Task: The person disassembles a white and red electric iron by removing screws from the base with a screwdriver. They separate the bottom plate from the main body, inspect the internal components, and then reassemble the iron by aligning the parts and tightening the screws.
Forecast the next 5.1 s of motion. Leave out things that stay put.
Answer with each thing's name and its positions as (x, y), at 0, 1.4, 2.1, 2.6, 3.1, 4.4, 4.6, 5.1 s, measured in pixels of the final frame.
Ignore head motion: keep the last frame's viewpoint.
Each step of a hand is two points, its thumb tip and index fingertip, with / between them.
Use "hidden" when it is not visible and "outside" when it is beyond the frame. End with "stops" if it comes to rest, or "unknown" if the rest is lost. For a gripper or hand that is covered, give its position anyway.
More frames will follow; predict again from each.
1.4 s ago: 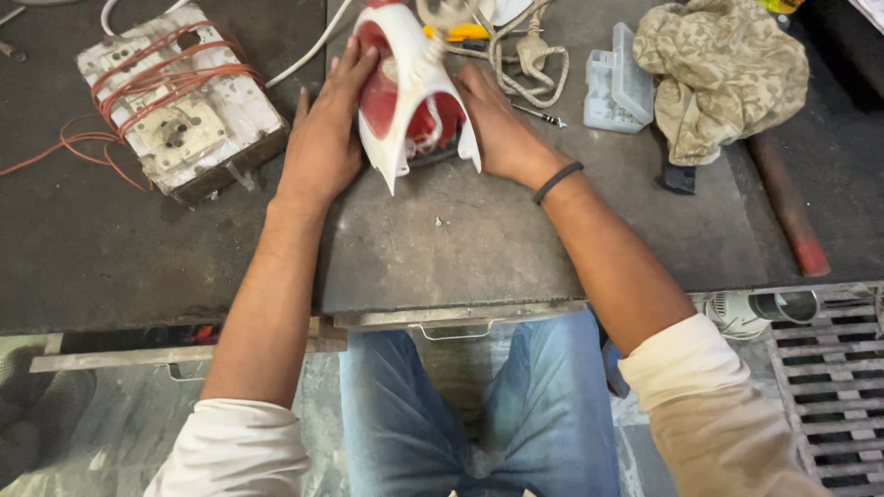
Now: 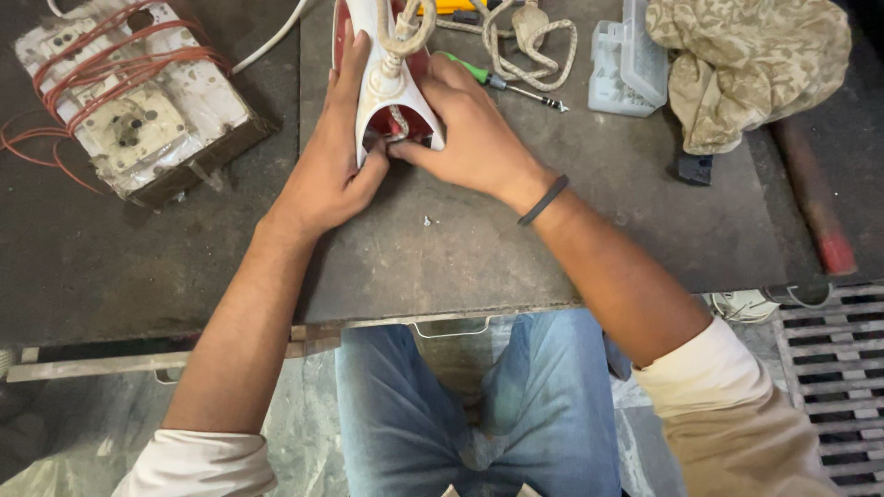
white and red electric iron: (387, 66) (383, 53) (380, 52) (382, 48) stops
left hand: (372, 156)/(354, 44) (378, 118)/(318, 20) (396, 125)/(341, 14) (392, 122)/(333, 10) (393, 120)/(328, 12) (396, 117)/(340, 13) (397, 114)/(343, 17) (387, 115)/(349, 29)
right hand: (396, 153)/(395, 85) (403, 106)/(419, 82) (399, 32)/(389, 23) (405, 109)/(404, 17) (408, 100)/(429, 90) (397, 84)/(409, 75) (402, 86)/(408, 71) (483, 38)/(469, 32)

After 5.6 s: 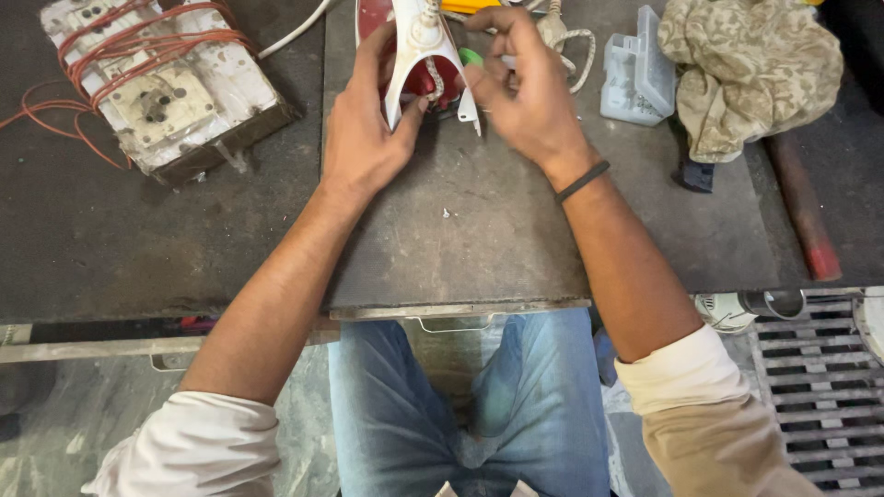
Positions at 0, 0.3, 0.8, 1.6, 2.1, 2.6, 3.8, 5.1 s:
left hand: (415, 102)/(387, 20) (421, 100)/(385, 18) (409, 100)/(383, 19) (415, 100)/(389, 22) (410, 90)/(393, 28) (409, 98)/(413, 50) (424, 95)/(389, 25) (410, 95)/(386, 32)
right hand: (460, 71)/(471, 25) (432, 106)/(450, 59) (435, 99)/(451, 59) (430, 92)/(455, 54) (437, 83)/(456, 58) (434, 85)/(457, 60) (442, 90)/(449, 55) (428, 93)/(448, 45)

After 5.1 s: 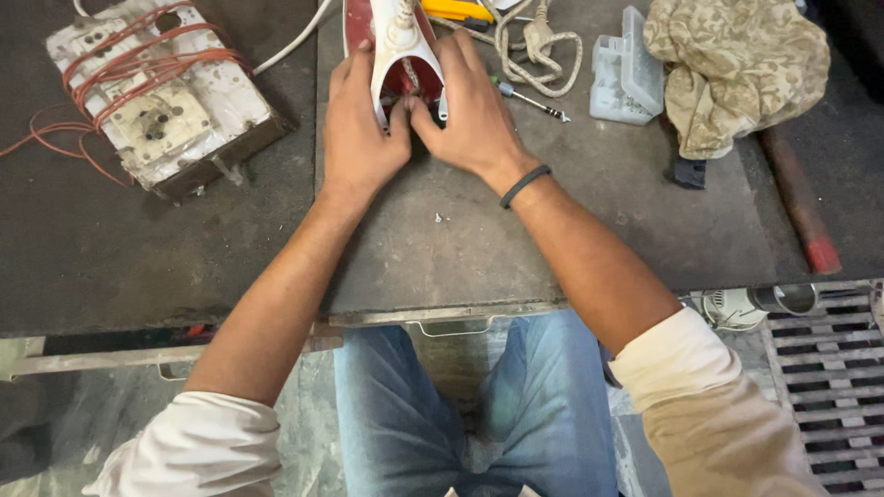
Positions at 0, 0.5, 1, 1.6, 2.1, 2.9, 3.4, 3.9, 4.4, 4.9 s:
right hand: (415, 102)/(432, 55) (413, 94)/(434, 65) (414, 94)/(432, 64) (416, 92)/(438, 64) (421, 93)/(440, 62) (421, 91)/(442, 57) (419, 90)/(441, 60) (417, 97)/(434, 57) (413, 86)/(435, 62) (449, 95)/(447, 50)

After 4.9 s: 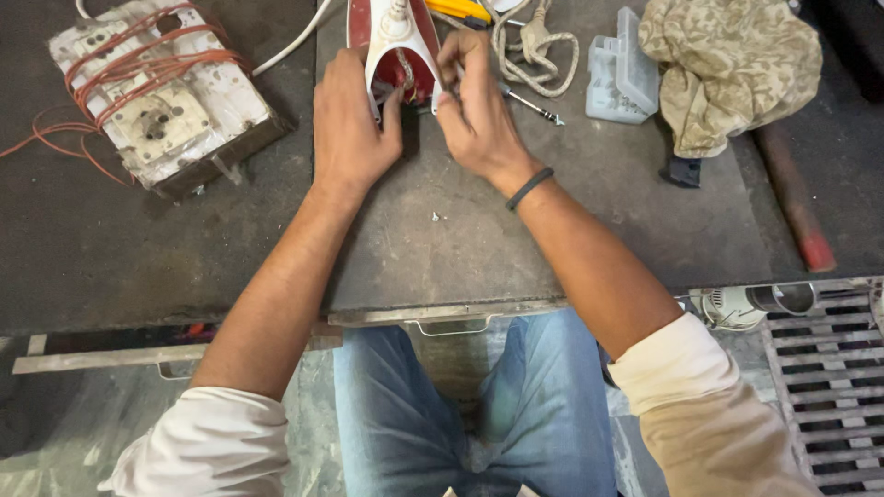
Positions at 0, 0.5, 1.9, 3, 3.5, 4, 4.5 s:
right hand: (445, 95)/(443, 51) (452, 70)/(430, 47) (424, 108)/(414, 102) (421, 98)/(450, 44) (422, 94)/(435, 46) (424, 87)/(438, 60) (428, 81)/(442, 56)

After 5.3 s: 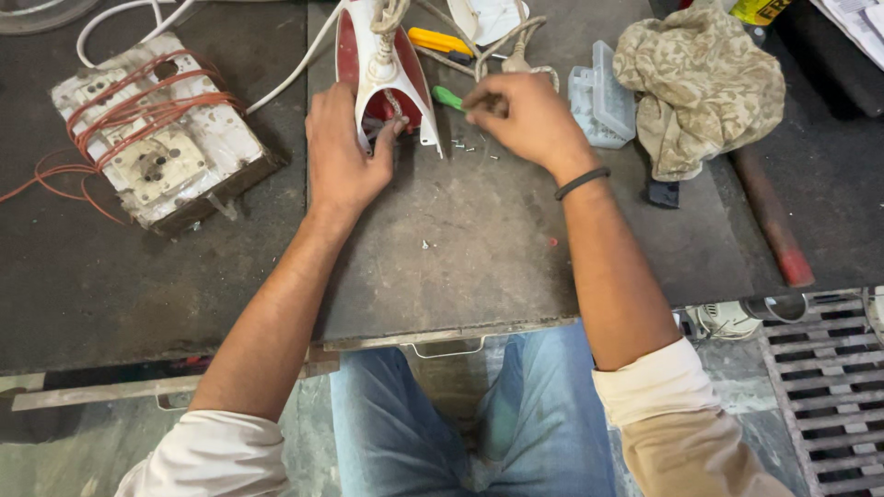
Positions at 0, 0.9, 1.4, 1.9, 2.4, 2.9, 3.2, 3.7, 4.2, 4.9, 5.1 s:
right hand: (470, 118)/(468, 102) (444, 121)/(451, 104) (409, 140)/(416, 130) (405, 134)/(408, 123) (406, 128)/(443, 110) (405, 124)/(429, 94) (406, 122)/(431, 95) (404, 127)/(424, 87) (405, 122)/(424, 92) (443, 83)/(444, 65) (507, 46)/(508, 51)

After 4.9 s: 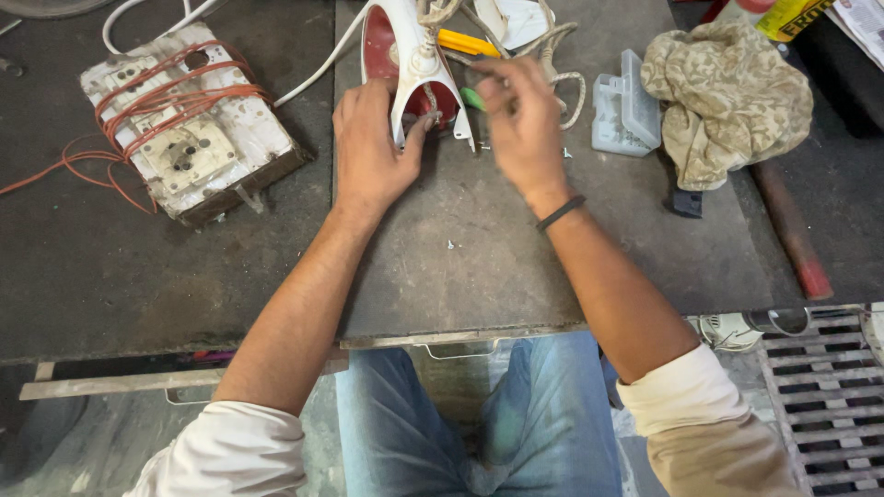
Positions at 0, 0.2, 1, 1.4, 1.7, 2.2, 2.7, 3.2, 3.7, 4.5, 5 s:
green-handled screwdriver: (475, 99) (475, 99) (503, 92) (532, 136) (530, 162) (506, 217) (516, 220) (455, 184) hidden hidden (533, 151)
small metal screw: hidden hidden hidden hidden hidden hidden (447, 161) (447, 161) (447, 161) (453, 158) (540, 90)
right hand: (479, 86)/(479, 68) (543, 52)/(542, 57) (513, 100)/(524, 77) (529, 112)/(550, 99) (524, 156)/(545, 146) (502, 220)/(523, 217) (522, 215)/(531, 202) (472, 192)/(460, 164) (483, 194)/(447, 158) (478, 184)/(461, 147) (528, 134)/(538, 96)

